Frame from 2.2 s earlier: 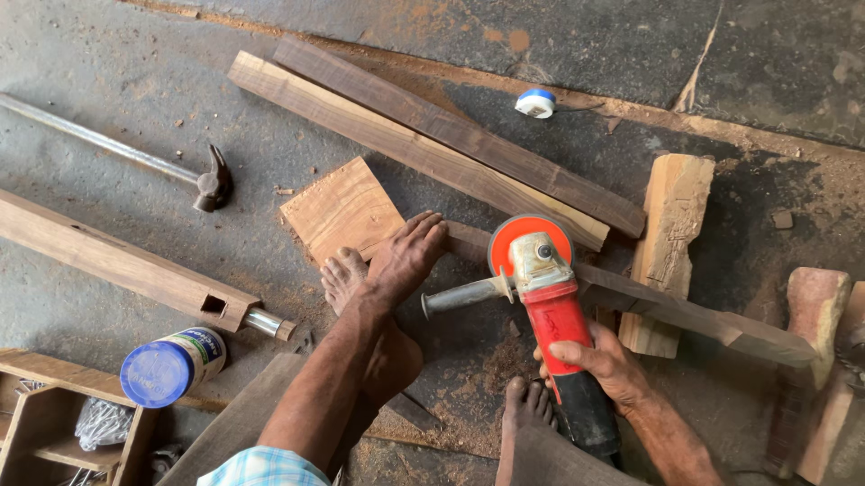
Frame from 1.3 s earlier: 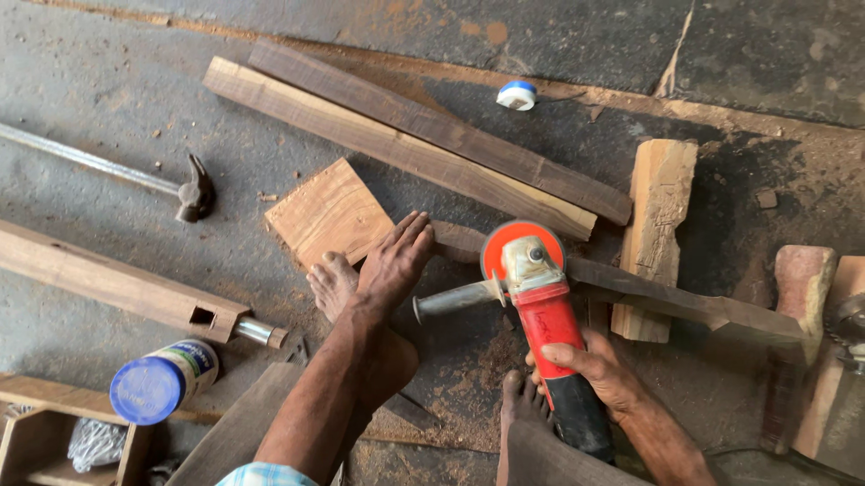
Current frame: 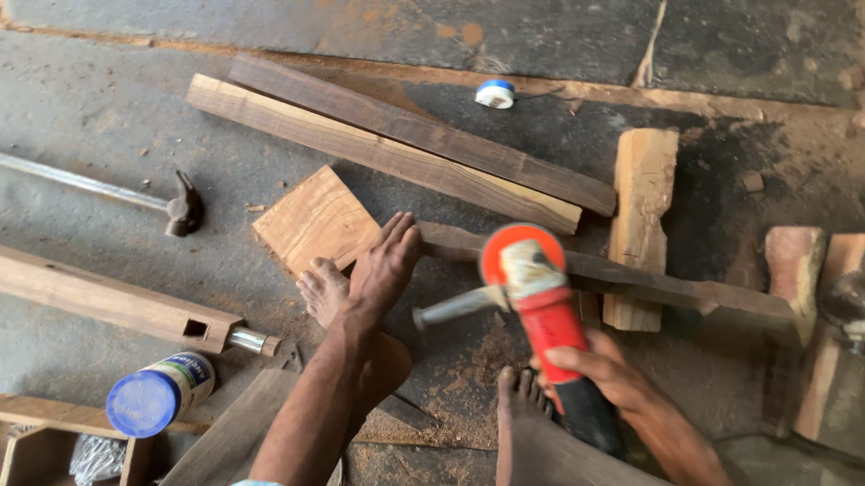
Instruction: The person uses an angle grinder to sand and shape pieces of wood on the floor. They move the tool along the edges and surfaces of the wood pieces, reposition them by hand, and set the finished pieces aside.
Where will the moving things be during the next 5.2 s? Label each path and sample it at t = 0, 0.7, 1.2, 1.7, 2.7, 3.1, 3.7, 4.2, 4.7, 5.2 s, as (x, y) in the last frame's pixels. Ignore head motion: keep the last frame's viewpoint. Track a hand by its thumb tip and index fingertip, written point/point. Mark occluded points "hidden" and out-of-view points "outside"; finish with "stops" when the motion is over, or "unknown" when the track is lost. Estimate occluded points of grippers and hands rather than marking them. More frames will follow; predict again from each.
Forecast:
red angle grinder: (547, 319) (622, 350) (584, 351) (549, 331) (571, 341) (733, 416) (757, 438) (783, 447) (695, 405) (692, 363)
shaped dark wooden leg: (599, 273) (586, 275) (606, 285) (589, 282) (594, 277) (589, 278) (574, 281) (599, 138) (492, 221) (501, 215)
left hand: (414, 246)/(413, 233) (406, 256)/(404, 240) (401, 260)/(403, 249) (408, 260)/(408, 234) (410, 254)/(408, 225) (484, 278)/(486, 227) (536, 279)/(542, 252) (625, 203)/(598, 190) (547, 226)/(526, 225) (619, 313)/(603, 292)
right hand: (556, 355)/(541, 352) (635, 383)/(606, 384) (598, 381)/(576, 370) (557, 359)/(541, 352) (578, 378)/(561, 365) (731, 451)/(702, 422) (729, 460)/(694, 428) (713, 459)/(680, 424) (691, 447)/(656, 417) (698, 389)/(657, 368)

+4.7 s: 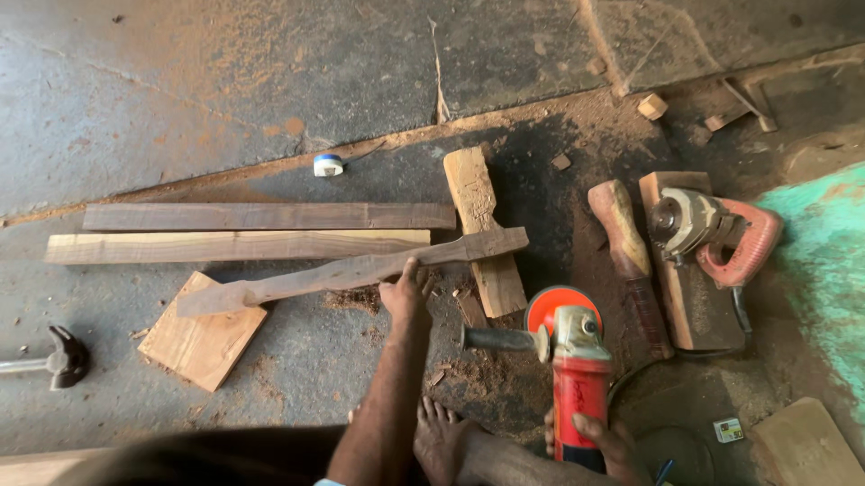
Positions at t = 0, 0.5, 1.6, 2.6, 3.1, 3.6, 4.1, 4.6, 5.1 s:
red angle grinder: (580, 378) (543, 336) (548, 303) (551, 328) (564, 321) (571, 320) (584, 325) (567, 296) (576, 344)
left hand: (411, 261)/(401, 266) (468, 311)/(457, 299) (472, 284)/(460, 272) (430, 277)/(418, 245) (429, 279)/(414, 257) (428, 278)/(413, 259) (424, 280)/(414, 259) (428, 266)/(417, 244) (423, 272)/(411, 251)
right hand: (580, 418)/(559, 404) (548, 356)/(529, 353) (549, 320)/(535, 318) (554, 358)/(536, 355) (562, 346)/(544, 344) (571, 343)/(553, 340) (587, 348)/(561, 354) (583, 308)/(543, 306) (593, 368)/(548, 358)

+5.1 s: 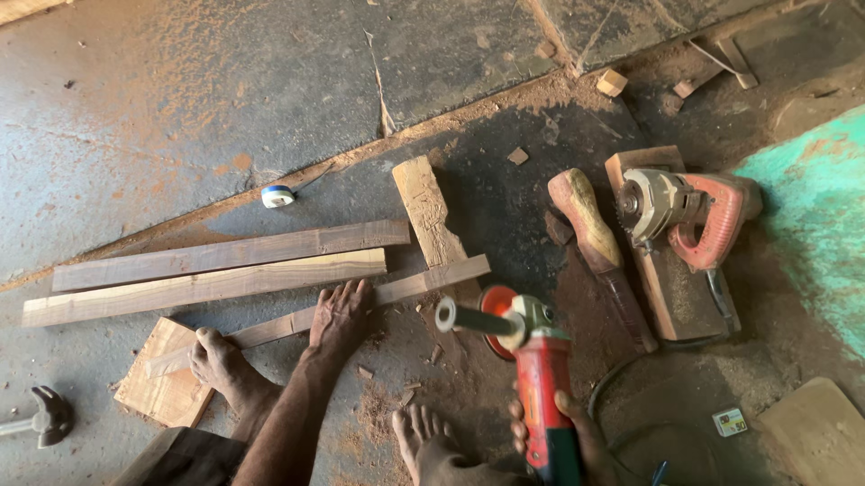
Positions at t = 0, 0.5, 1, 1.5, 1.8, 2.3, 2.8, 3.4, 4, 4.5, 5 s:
red angle grinder: (541, 367) (538, 370) (510, 346) (513, 338) (534, 376) (507, 352) (495, 362) (533, 378) (514, 369) (503, 365) (527, 369)
left hand: (381, 310)/(366, 290) (386, 313)/(369, 299) (389, 316)/(371, 300) (387, 312)/(364, 299) (386, 311)/(366, 283) (381, 309)/(366, 291) (381, 310)/(367, 288) (388, 316)/(367, 289) (392, 324)/(370, 311) (391, 322)/(369, 312) (384, 326)/(368, 306)
right hand: (558, 393)/(517, 384) (556, 398)/(514, 385) (521, 371)/(486, 360) (528, 362)/(492, 353) (541, 410)/(511, 389) (507, 385)/(495, 372) (498, 388)/(486, 382) (533, 414)/(520, 393) (516, 399)/(506, 382) (504, 392)/(491, 381) (543, 392)/(507, 384)

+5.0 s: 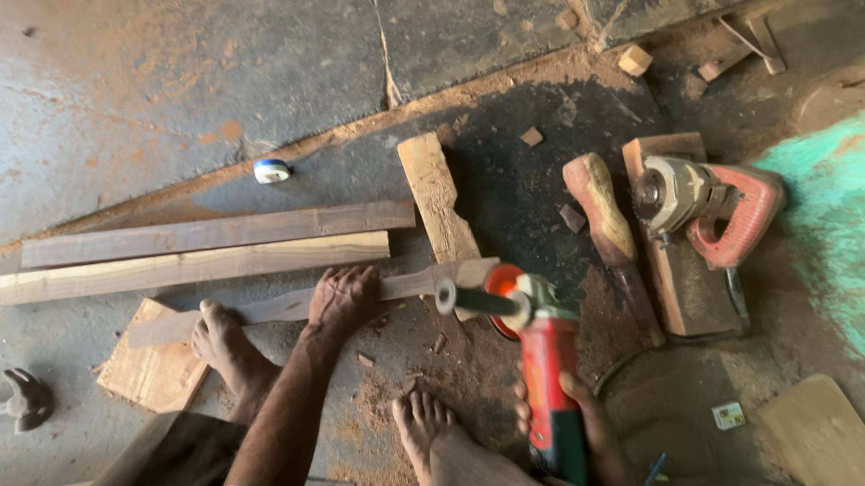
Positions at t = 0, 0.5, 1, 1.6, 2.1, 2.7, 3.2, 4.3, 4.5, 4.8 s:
red angle grinder: (547, 354) (564, 378) (533, 343) (535, 334) (554, 358) (568, 371) (516, 356) (568, 354) (532, 341) (527, 361)
shaped dark wooden leg: (318, 301) (312, 290) (315, 290) (311, 288) (325, 299) (326, 292) (329, 292) (326, 280) (318, 298) (321, 312)
left hand: (394, 304)/(377, 282) (372, 289)/(366, 266) (376, 297)/(368, 267) (385, 294)/(372, 272) (387, 301)/(377, 266) (411, 292)/(390, 273) (411, 287)/(399, 275) (416, 284)/(396, 265) (397, 287)/(390, 276) (373, 317)/(384, 277)
right hand: (567, 378)/(525, 367) (587, 405)/(539, 392) (563, 359)/(506, 353) (557, 358)/(515, 352) (577, 388)/(532, 378) (580, 419)/(548, 393) (523, 385)/(508, 375) (570, 398)/(547, 384) (541, 381)/(522, 371) (532, 396)/(513, 378)

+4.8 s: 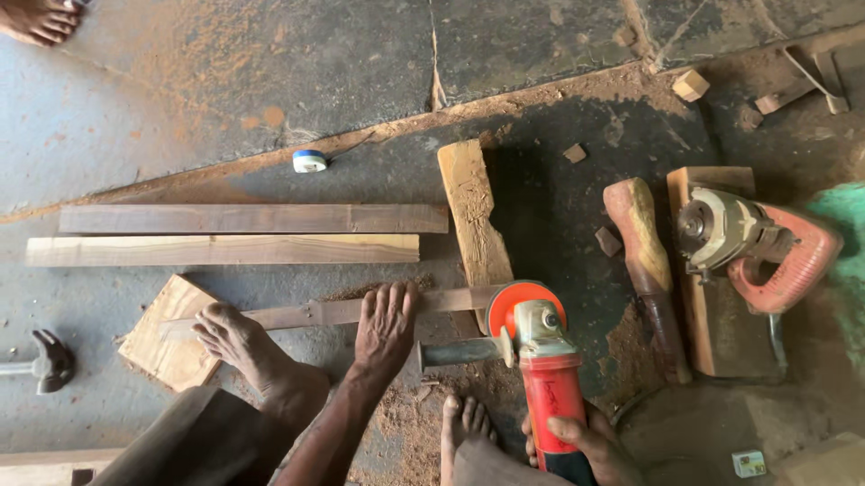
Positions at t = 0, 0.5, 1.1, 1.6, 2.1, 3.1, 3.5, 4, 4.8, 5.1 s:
red angle grinder: (550, 381) (579, 388) (550, 368) (579, 385) (576, 378) (562, 363) (586, 363) (590, 385) (567, 355) (566, 363)
shaped dark wooden leg: (341, 312) (347, 311) (340, 308) (339, 301) (346, 294) (345, 292) (347, 297) (350, 293) (345, 277) (348, 283)
left hand: (392, 320)/(405, 281) (392, 316)/(405, 283) (399, 314)/(409, 281) (391, 302)/(399, 277) (399, 291)/(403, 276) (397, 294)/(402, 273) (397, 295)/(405, 273) (398, 289)/(402, 272) (406, 278)/(403, 270) (408, 279)/(406, 265)
right hand: (554, 419)/(533, 397) (579, 423)/(556, 400) (559, 408)/(536, 398) (580, 424)/(558, 399) (575, 412)/(555, 393) (566, 399)/(542, 385) (608, 391)/(557, 376) (615, 422)/(563, 402) (586, 386)/(537, 374) (586, 394)/(540, 382)

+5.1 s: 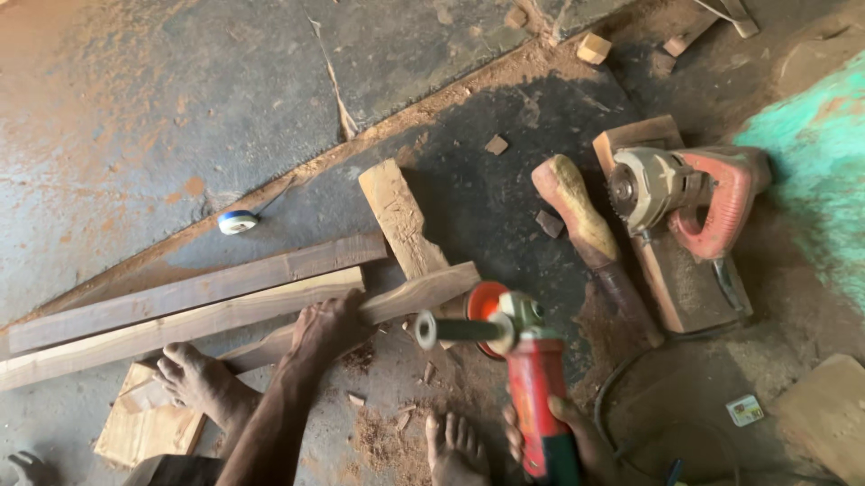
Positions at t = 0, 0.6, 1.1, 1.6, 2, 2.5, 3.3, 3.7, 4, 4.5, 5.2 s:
red angle grinder: (535, 371) (539, 386) (528, 356) (519, 339) (556, 394) (497, 370) (545, 353) (652, 366) (647, 390) (523, 373) (525, 351)
shaped dark wooden leg: (308, 333) (307, 319) (308, 324) (303, 325) (303, 330) (308, 333) (319, 341) (320, 334) (326, 329) (323, 330) (310, 328)
left hand: (369, 316)/(365, 301) (371, 310)/(353, 295) (361, 317)/(360, 314) (373, 323)/(363, 313) (377, 314)/(360, 302) (365, 335)/(347, 306) (362, 353)/(325, 308) (398, 324)/(378, 292) (393, 314)/(379, 301) (391, 313)/(374, 296) (384, 323)/(373, 314)
right hand: (558, 401)/(515, 395) (558, 423)/(519, 412) (549, 383)/(506, 375) (547, 367)/(500, 367) (575, 429)/(536, 414) (497, 402)/(487, 388) (549, 383)/(532, 379) (657, 409)/(626, 381) (648, 438)/(618, 408) (528, 412)/(513, 388) (529, 388)/(511, 372)

